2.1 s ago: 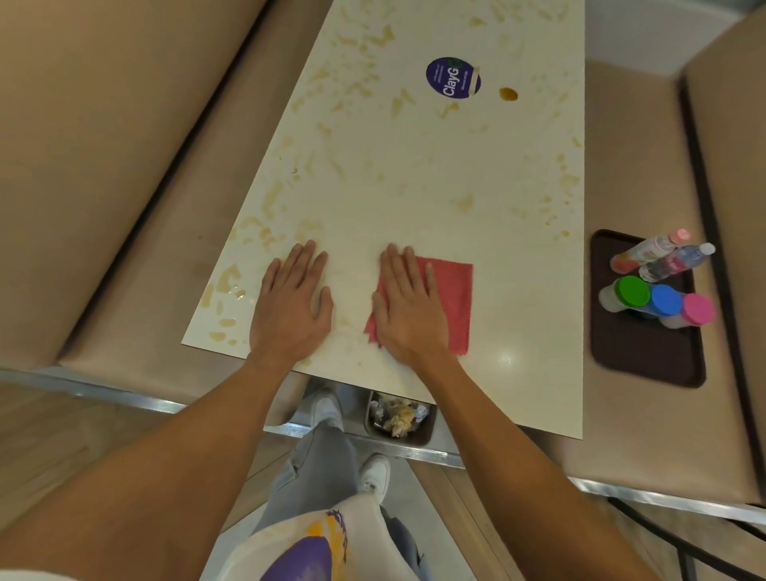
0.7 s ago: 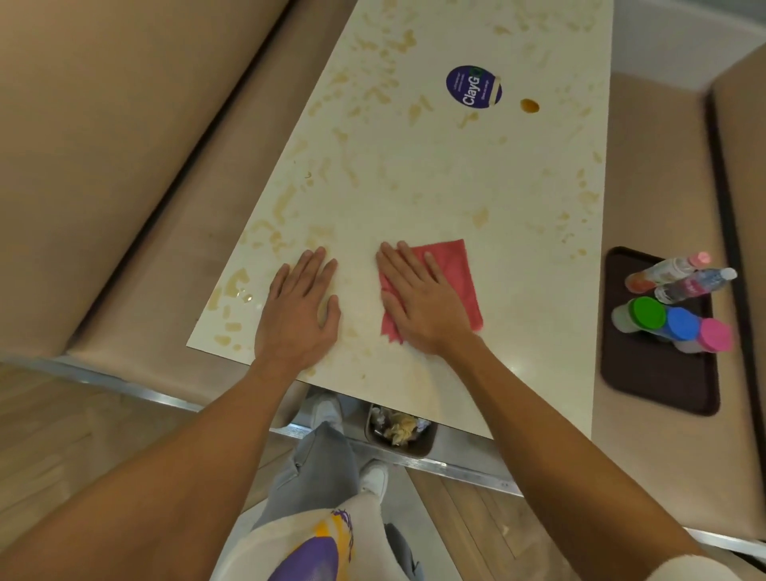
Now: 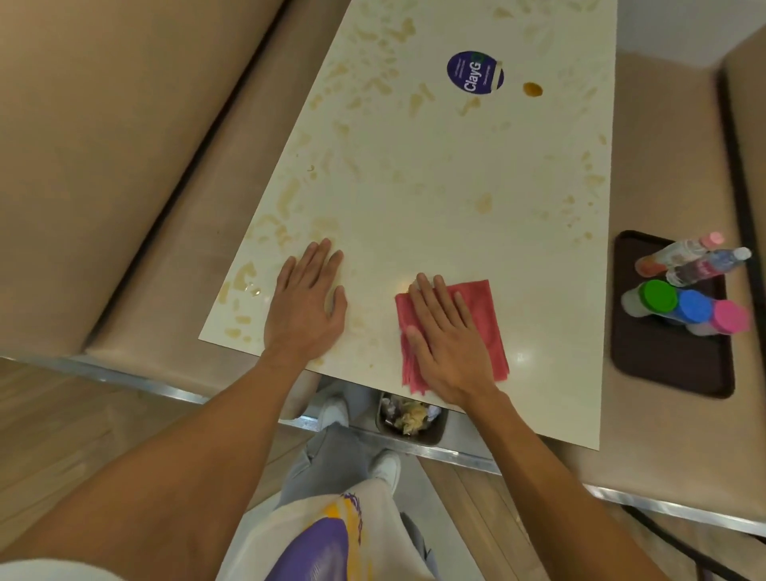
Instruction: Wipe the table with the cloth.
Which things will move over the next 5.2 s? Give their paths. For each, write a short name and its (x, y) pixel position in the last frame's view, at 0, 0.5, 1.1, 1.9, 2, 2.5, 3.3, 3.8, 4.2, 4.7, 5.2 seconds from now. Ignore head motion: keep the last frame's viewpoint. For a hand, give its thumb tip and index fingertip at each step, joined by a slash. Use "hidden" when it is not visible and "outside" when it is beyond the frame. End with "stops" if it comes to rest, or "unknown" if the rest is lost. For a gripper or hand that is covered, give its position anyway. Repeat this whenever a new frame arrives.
red cleaning cloth: (452, 337) (422, 347) (430, 341) (409, 334) (395, 316) (380, 304) (408, 285) (399, 257) (407, 260) (394, 269) (366, 287)
left hand: (337, 286)/(332, 250) (336, 288)/(334, 250) (283, 270)/(291, 236) (282, 269)/(291, 234) (283, 269)/(291, 234) (283, 269)/(292, 235) (284, 268)/(289, 231) (281, 267)/(286, 230) stops
right hand: (413, 326)/(418, 285) (380, 337)/(385, 297) (405, 303)/(431, 275) (383, 299)/(407, 270) (366, 279)/(395, 253) (345, 275)/(367, 245) (380, 251)/(404, 222) (366, 226)/(387, 198) (376, 231)/(394, 201) (362, 241)/(382, 211) (332, 259)/(352, 229)

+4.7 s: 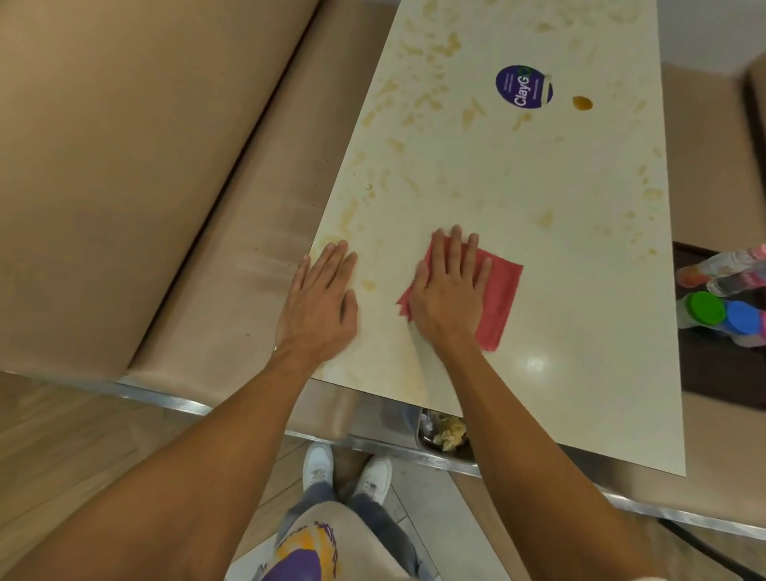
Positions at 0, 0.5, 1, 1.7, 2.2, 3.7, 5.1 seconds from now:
red cleaning cloth: (463, 290) (437, 309) (417, 343) (437, 313) (428, 280) (390, 336) (375, 353)
left hand: (347, 290)/(348, 251) (346, 291)/(348, 252) (342, 291)/(348, 254) (324, 289)/(329, 258) (323, 288)/(327, 255) (314, 290)/(325, 257) (392, 337)/(345, 314)
right hand: (431, 262)/(449, 231) (402, 281)/(420, 249) (377, 324)/(390, 285) (402, 285)/(419, 251) (391, 249)/(411, 218) (350, 314)/(366, 278) (463, 279)/(477, 248)

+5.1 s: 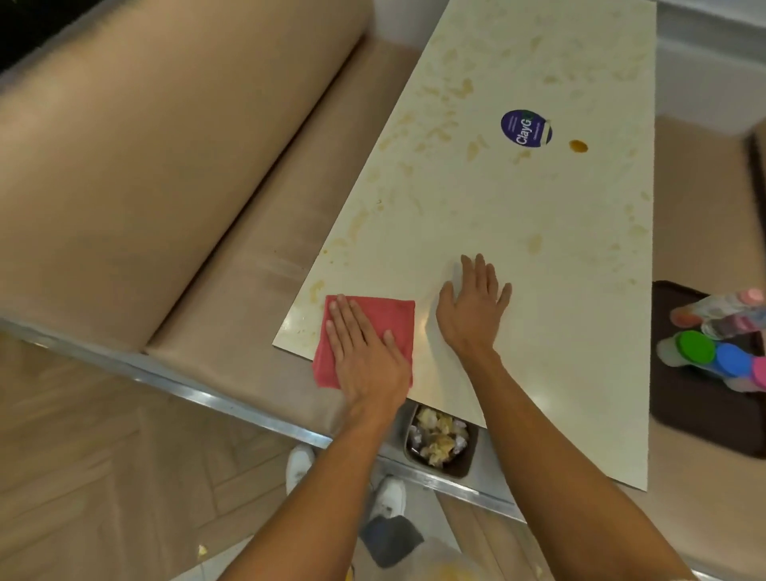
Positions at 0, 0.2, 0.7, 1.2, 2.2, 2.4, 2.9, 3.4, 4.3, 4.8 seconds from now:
red cleaning cloth: (366, 343) (347, 347) (326, 336) (325, 310) (340, 288) (346, 275) (350, 258) (358, 231) (369, 222) (360, 221)
left hand: (383, 330)/(343, 306) (358, 334)/(318, 308) (340, 319)/(311, 292) (351, 290)/(326, 260) (368, 284)/(349, 246) (375, 257)/(354, 225) (376, 246)/(355, 212) (382, 221)/(363, 189) (394, 210)/(364, 186) (381, 212)/(355, 183)

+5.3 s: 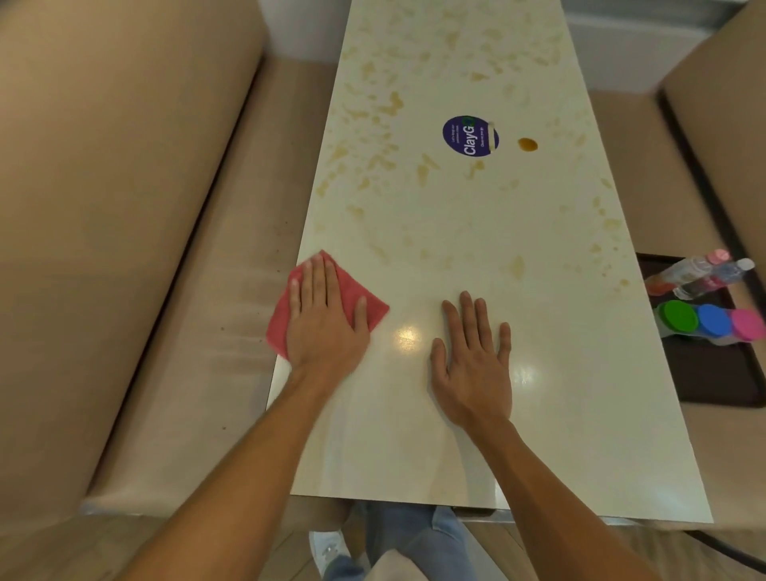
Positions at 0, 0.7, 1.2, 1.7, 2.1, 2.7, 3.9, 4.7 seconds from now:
red cleaning cloth: (326, 311) (332, 257) (335, 253) (334, 224) (332, 212) (337, 233) (360, 251) (351, 242)
left hand: (358, 299)/(320, 263) (355, 246)/(324, 214) (352, 238)/(329, 209) (347, 217)/(325, 188) (345, 209)/(333, 177) (363, 228)/(348, 197) (397, 254)/(389, 217) (387, 242)/(371, 205)
right hand: (442, 341)/(453, 302) (444, 341)/(455, 302) (452, 305)/(461, 271) (451, 304)/(461, 269) (451, 303)/(460, 268) (451, 303)/(460, 268) (452, 304)/(460, 268) (525, 296)/(538, 264)

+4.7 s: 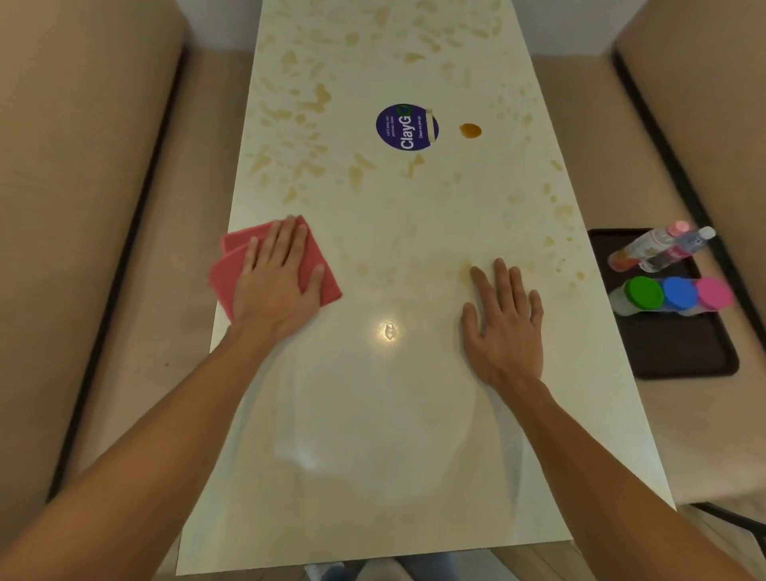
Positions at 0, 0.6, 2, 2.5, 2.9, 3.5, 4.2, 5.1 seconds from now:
red cleaning cloth: (275, 268) (307, 249) (334, 296) (342, 261) (329, 261) (343, 253) (366, 270) (397, 312)
left hand: (316, 264)/(295, 223) (347, 242)/(333, 206) (377, 297)/(369, 254) (386, 254)/(372, 217) (372, 254)/(359, 217) (387, 244)/(370, 209) (407, 269)/(403, 231) (440, 314)/(427, 271)
right hand: (473, 306)/(485, 268) (472, 306)/(484, 268) (473, 306)/(484, 267) (473, 305)/(484, 266) (472, 304)/(483, 267) (510, 284)/(513, 250) (527, 275)/(528, 240) (527, 277)/(527, 241)

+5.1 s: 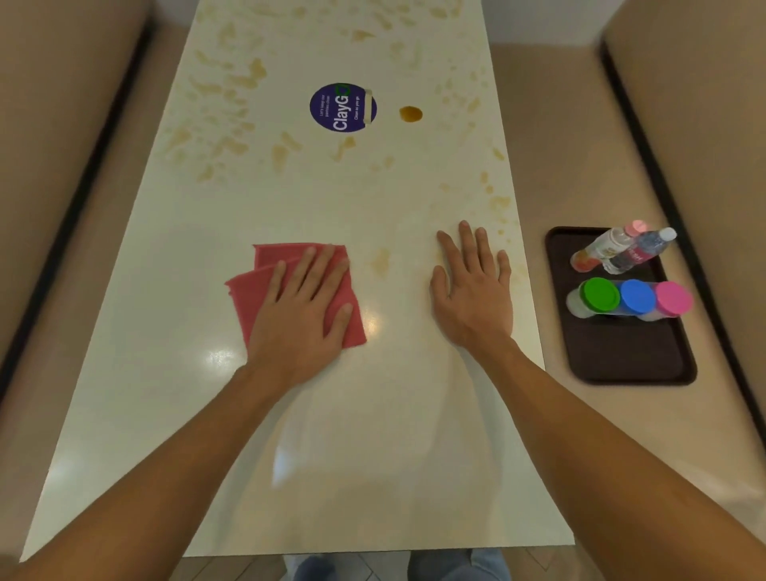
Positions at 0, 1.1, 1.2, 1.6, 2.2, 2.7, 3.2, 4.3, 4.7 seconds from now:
red cleaning cloth: (297, 300) (341, 289) (320, 292) (323, 282) (324, 232) (346, 226) (357, 260) (361, 234) (353, 217)
left hand: (343, 303)/(336, 257) (383, 286)/(369, 243) (363, 288)/(349, 244) (368, 283)/(357, 240) (367, 221)/(350, 185) (390, 221)/(379, 183) (399, 264)/(397, 222) (406, 225)/(390, 187) (399, 208)/(383, 171)
right hand: (444, 268)/(449, 231) (479, 266)/(485, 229) stops

